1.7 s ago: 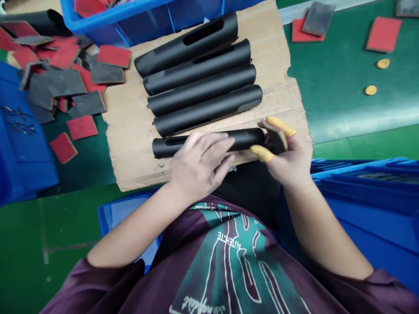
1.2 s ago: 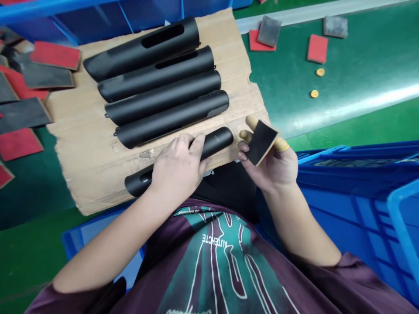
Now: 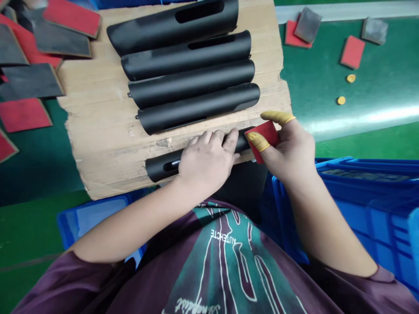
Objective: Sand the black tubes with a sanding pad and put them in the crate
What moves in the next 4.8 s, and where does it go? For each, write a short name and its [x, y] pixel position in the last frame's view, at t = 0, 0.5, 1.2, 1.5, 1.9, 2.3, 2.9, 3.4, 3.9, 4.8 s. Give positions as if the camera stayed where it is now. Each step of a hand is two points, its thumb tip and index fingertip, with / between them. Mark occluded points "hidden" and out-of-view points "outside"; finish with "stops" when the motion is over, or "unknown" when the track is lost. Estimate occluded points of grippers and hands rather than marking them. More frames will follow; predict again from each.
red and gray sanding pad: [263, 140] [262, 137] [263, 138] [265, 135] [258, 149] [263, 142] [269, 142] [256, 146] [257, 142] [258, 148]
right hand: [246, 138]/[259, 120] [246, 132]/[260, 122] [244, 131]/[257, 123] [245, 132]/[258, 123] [245, 136]/[258, 128] [245, 136]/[260, 129] [248, 138]/[261, 132] [251, 140]/[260, 131] [254, 134]/[263, 126] [255, 137]/[263, 132]

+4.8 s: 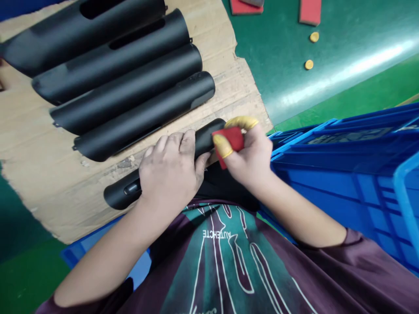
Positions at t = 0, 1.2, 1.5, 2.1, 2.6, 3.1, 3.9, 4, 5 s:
black slotted tube: [166, 163] [171, 159] [159, 160] [161, 167] [146, 175] [156, 171] [171, 165] [171, 170] [175, 175]
red and gray sanding pad: [228, 144] [235, 124] [225, 129] [243, 93] stops
red and gray sanding pad: [253, 2] [253, 2] [253, 2] [253, 2] outside [241, 87] [207, 112] [208, 123] [173, 199]
left hand: [202, 153]/[191, 134] [208, 153]/[200, 129] [106, 185]/[107, 163] [125, 209]/[107, 187] [122, 210]/[99, 199] [129, 211]/[110, 193] [132, 218]/[145, 186] [137, 217]/[150, 183] [146, 227]/[160, 194]
right hand: [216, 136]/[226, 127] [219, 133]/[230, 102] [211, 147]/[218, 114] [249, 46]/[264, 23] outside [252, 74]/[219, 69] [203, 118]/[199, 99] [195, 146]/[189, 127] [178, 182]/[161, 164]

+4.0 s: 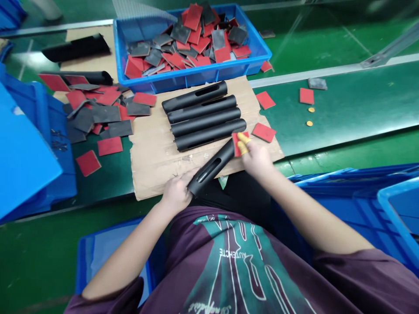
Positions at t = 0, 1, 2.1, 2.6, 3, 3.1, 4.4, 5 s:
red and gray sanding pad: [241, 144] [212, 184] [207, 186] [225, 159] [240, 136] [241, 136] [227, 158] [222, 162]
left hand: [186, 190]/[200, 171] [195, 193]/[206, 176] [202, 190]/[201, 189] [211, 182]/[204, 190] [189, 197]/[204, 171] [190, 197]/[204, 170] [194, 192]/[203, 170] [197, 190]/[204, 170]
right hand: [233, 153]/[230, 144] [220, 170]/[211, 159] [217, 176]/[207, 163] [224, 165]/[217, 155] [236, 139]/[237, 128] [234, 140]/[237, 127] [222, 164]/[217, 154] [225, 165]/[218, 157]

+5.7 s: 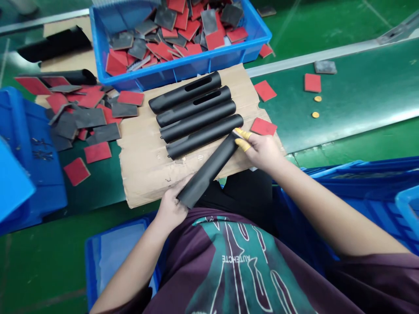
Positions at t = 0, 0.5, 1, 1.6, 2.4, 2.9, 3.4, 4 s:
black slotted tube: [209, 169] [209, 170] [209, 170] [212, 174] [203, 172] [202, 170] [198, 171] [203, 179]
red and gray sanding pad: [240, 137] [211, 169] [225, 149] [217, 166] [229, 140] [194, 185] [224, 139] [238, 140]
left hand: [192, 196]/[197, 176] [196, 197]/[198, 183] [198, 197]/[196, 199] [200, 198]/[199, 185] [185, 203]/[188, 181] [191, 199]/[191, 196] [194, 190]/[188, 200] [189, 199]/[189, 189]
right hand: [231, 150]/[225, 139] [216, 169]/[210, 157] [218, 166]/[212, 157] [220, 165]/[215, 155] [220, 157]/[215, 146] [203, 178]/[197, 168] [214, 162]/[208, 151] [233, 146]/[228, 138]

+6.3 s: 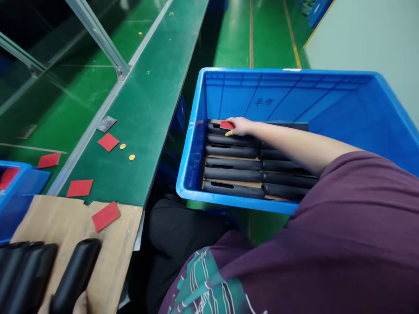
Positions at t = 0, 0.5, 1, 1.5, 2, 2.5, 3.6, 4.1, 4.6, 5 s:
red and gray sanding pad: [227, 125] [231, 110] [141, 268] [92, 313] [103, 259] [104, 248] [69, 300] outside outside outside
right hand: [224, 137]/[224, 124] [222, 119]/[228, 100] [152, 287]/[129, 270] outside/[89, 311] [105, 281]/[104, 264] [102, 258]/[99, 241] outside outside outside outside

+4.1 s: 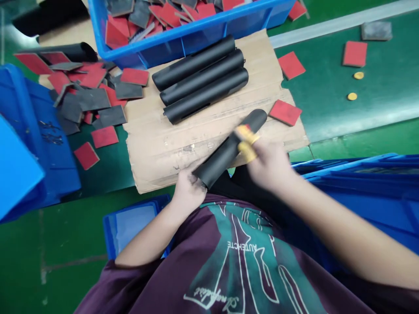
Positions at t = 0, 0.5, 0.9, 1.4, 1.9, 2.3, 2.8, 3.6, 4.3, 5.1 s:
black slotted tube: [230, 149] [231, 147] [232, 149] [227, 147] [232, 152] [232, 155] [229, 156] [239, 161] [241, 162] [227, 155]
red and gray sanding pad: [244, 133] [211, 169] [230, 149] [271, 114] [220, 158] [222, 159] [271, 122] [248, 148] [246, 149] [283, 126]
left hand: [205, 180]/[211, 161] [205, 180]/[214, 158] [197, 178]/[212, 154] [211, 162]/[207, 174] [200, 177]/[216, 158] [192, 180]/[212, 158] [211, 181]/[214, 177] [201, 180]/[220, 164] [203, 177]/[220, 169] [208, 184]/[209, 181]
right hand: [241, 148]/[232, 136] [228, 166]/[217, 153] [236, 159]/[228, 145] [262, 128]/[255, 115] [231, 164]/[221, 151] [234, 163]/[225, 150] [262, 135]/[255, 122] [250, 157]/[241, 143] [256, 149]/[249, 138] [282, 130]/[274, 117]

